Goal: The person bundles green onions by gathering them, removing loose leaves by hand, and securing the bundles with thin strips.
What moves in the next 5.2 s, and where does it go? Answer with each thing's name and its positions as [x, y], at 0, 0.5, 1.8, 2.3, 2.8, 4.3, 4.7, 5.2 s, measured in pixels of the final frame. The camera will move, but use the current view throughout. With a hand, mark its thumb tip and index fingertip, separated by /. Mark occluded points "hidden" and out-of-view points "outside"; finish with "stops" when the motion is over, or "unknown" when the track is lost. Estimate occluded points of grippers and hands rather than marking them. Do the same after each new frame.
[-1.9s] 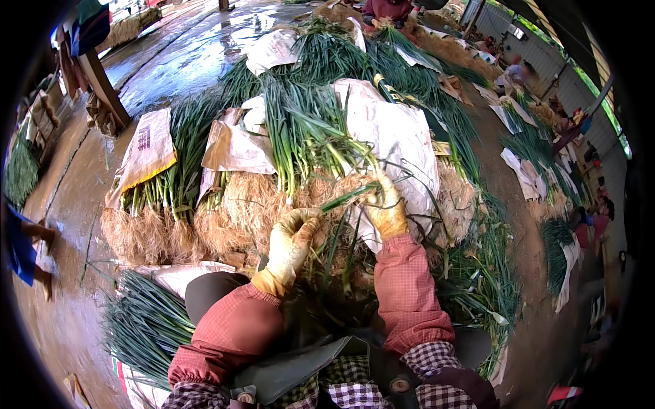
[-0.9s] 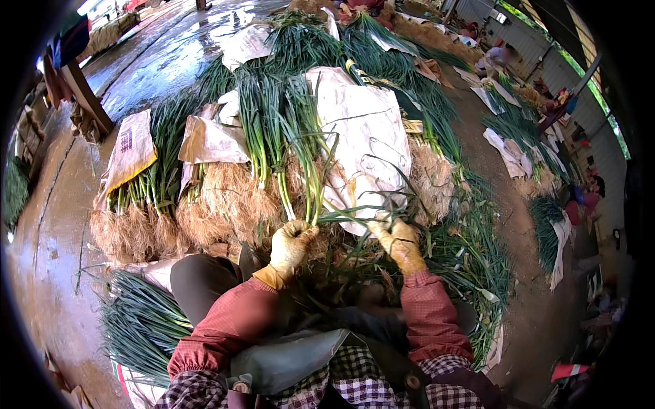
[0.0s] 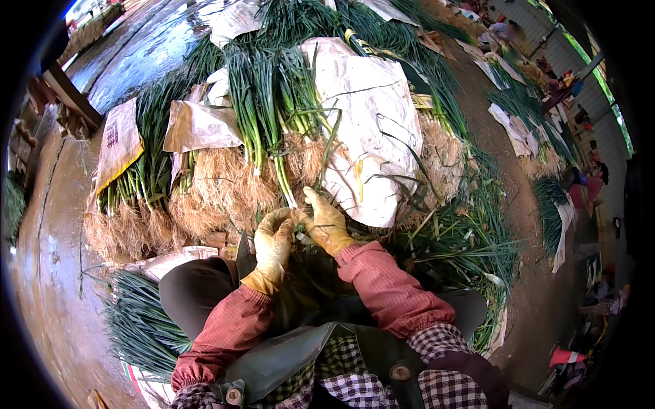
bunch of green onions: [272, 138] [290, 154] [332, 158] [356, 162] [295, 148] [285, 159] [286, 164] [286, 165]
left hand: [291, 219]/[291, 209] [311, 231]/[319, 223] [318, 228]/[320, 233] [306, 255]/[298, 236] [305, 231]/[307, 232] [308, 225]/[307, 216] [308, 226]/[305, 218] [312, 234]/[313, 221]
right hand: [305, 213]/[311, 197] [308, 188]/[298, 192] [464, 191]/[453, 183] [347, 182]/[341, 181] [327, 188]/[322, 188] [305, 200]/[308, 198] [361, 201]/[352, 207] [353, 240]/[353, 230]

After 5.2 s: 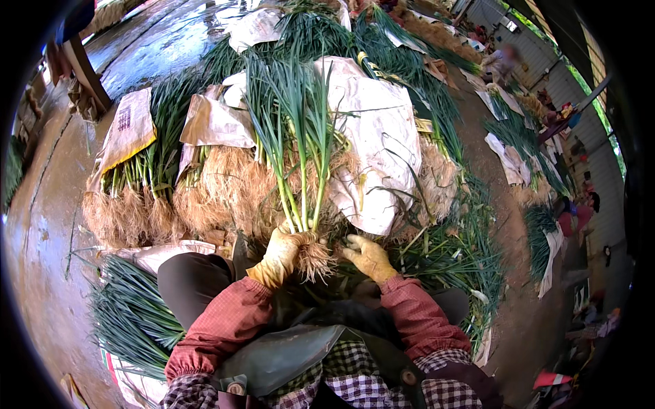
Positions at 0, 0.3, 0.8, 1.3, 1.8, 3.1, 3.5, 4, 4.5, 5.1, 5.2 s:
bunch of green onions: [297, 169] [290, 175] [296, 169] [271, 161] [278, 172] [266, 159] [256, 156] [241, 164] [272, 159] [278, 163] [271, 163]
clump of green onions: hidden hidden hidden hidden hidden hidden hidden [266, 136] [340, 94] [318, 127] [317, 124]
left hand: [312, 236]/[314, 224] [314, 237]/[316, 229] [310, 240]/[312, 235] [296, 217]/[295, 216] [309, 228]/[309, 221] [295, 220]/[298, 215] [282, 206]/[287, 202] [276, 212]/[277, 214] [300, 215]/[300, 215] [304, 223]/[305, 220] [299, 219]/[302, 219]
right hand: [348, 247]/[349, 238] [315, 217]/[309, 216] [315, 214]/[312, 215] [317, 181]/[323, 177] [307, 190]/[302, 196] [312, 187]/[309, 187] [461, 217]/[455, 212] [262, 183]/[259, 187] [380, 132]/[380, 127] [337, 175]/[343, 170] [342, 170]/[343, 164]

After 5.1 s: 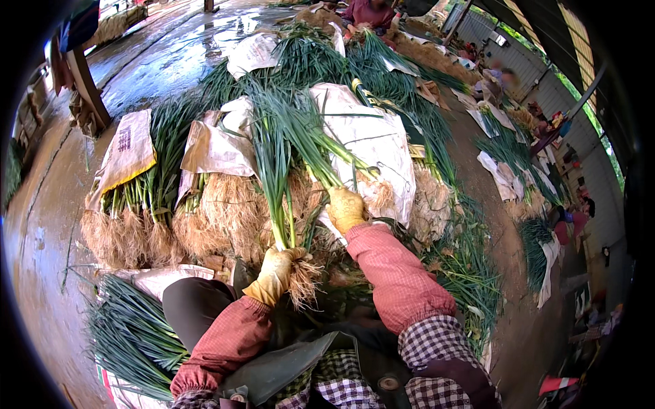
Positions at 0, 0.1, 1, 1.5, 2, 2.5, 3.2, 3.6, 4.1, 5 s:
bunch of green onions: [274, 192] [267, 192] [276, 197] [275, 194] [271, 196] [262, 199] [276, 195] [274, 195] stops
left hand: [301, 250]/[301, 247] [295, 247]/[299, 247] [293, 251]/[291, 244] [285, 249]/[292, 247] [288, 247]/[289, 245] [287, 251]/[289, 249] [291, 252]/[290, 249] [285, 247]/[284, 239] [298, 256]/[298, 256] [298, 262]/[302, 259]
right hand: [332, 203]/[337, 198] [336, 197]/[337, 192] [353, 188]/[349, 186] [293, 237]/[284, 226] [414, 178]/[405, 174] [290, 228]/[287, 232] [297, 233]/[294, 237] [329, 193]/[322, 186] [299, 225]/[295, 225] [302, 235]/[301, 225]

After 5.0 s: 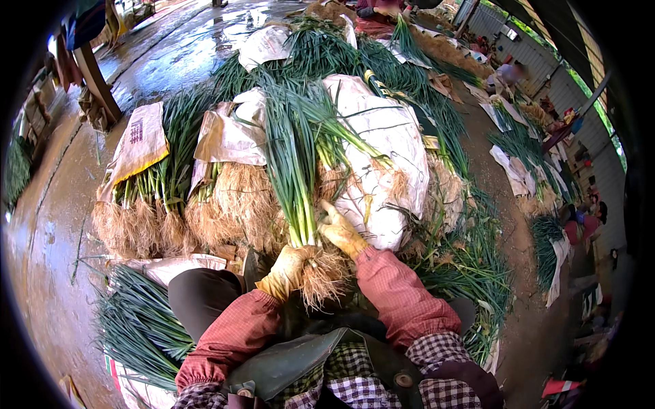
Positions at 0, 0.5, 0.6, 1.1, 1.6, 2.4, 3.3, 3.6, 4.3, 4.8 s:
bunch of green onions: [296, 186] [297, 188] [305, 188] [312, 186] [298, 189] [316, 189] [306, 188] [300, 187] [297, 187] [293, 190]
green onion with roots: [353, 140] [353, 140] [353, 140] [369, 141] [331, 174] hidden hidden hidden hidden hidden
left hand: [319, 250]/[323, 247] [319, 254]/[326, 250] [324, 260]/[330, 259] [330, 253]/[334, 247] [317, 249]/[318, 242] [318, 251]/[322, 243] [319, 243]/[320, 241] [311, 240]/[307, 235] [296, 240]/[302, 241] [302, 250]/[304, 243]
right hand: [324, 223]/[323, 214] [386, 195]/[380, 196] [335, 234]/[330, 233] [397, 166]/[404, 162] [321, 216]/[321, 222] [351, 210]/[341, 209] [330, 208]/[328, 213] [393, 178]/[386, 177] [318, 247]/[311, 244] [317, 210]/[315, 213]

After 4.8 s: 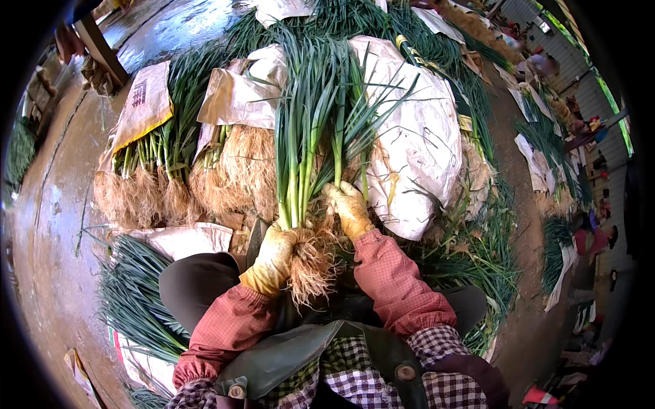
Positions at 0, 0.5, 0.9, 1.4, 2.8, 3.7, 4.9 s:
bunch of green onions: [299, 164] [302, 162] [308, 165] [302, 174] [308, 171] [318, 170] [296, 150]
left hand: [307, 234]/[309, 225] [312, 233]/[312, 223] [321, 232]/[328, 226] [313, 235]/[322, 231] [310, 235]/[322, 231] [319, 228]/[329, 227] [321, 216]/[328, 211]
right hand: [325, 187]/[323, 189] [305, 192]/[302, 196] [348, 187]/[346, 193] [417, 190]/[408, 194] [345, 209]/[333, 199] [381, 246]/[382, 245] [356, 142]/[361, 138]

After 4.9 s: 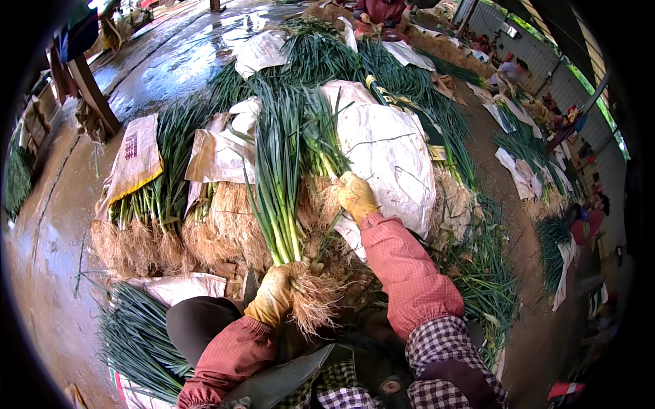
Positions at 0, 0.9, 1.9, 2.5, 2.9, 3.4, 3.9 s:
bunch of green onions: [278, 202] [286, 211] [299, 212] [295, 219] [294, 217] [297, 211] [307, 213]
left hand: [305, 262]/[312, 257] [310, 266]/[313, 265] [317, 288]/[316, 279] [314, 274]/[314, 275] [316, 278]/[317, 274] [321, 276]/[316, 273] [315, 279]/[320, 276]
right hand: [336, 188]/[340, 183] [328, 272]/[330, 266] [345, 247]/[341, 250] [409, 240]/[405, 235] [318, 274]/[321, 271] [322, 219]/[315, 215] [462, 242]/[465, 239]

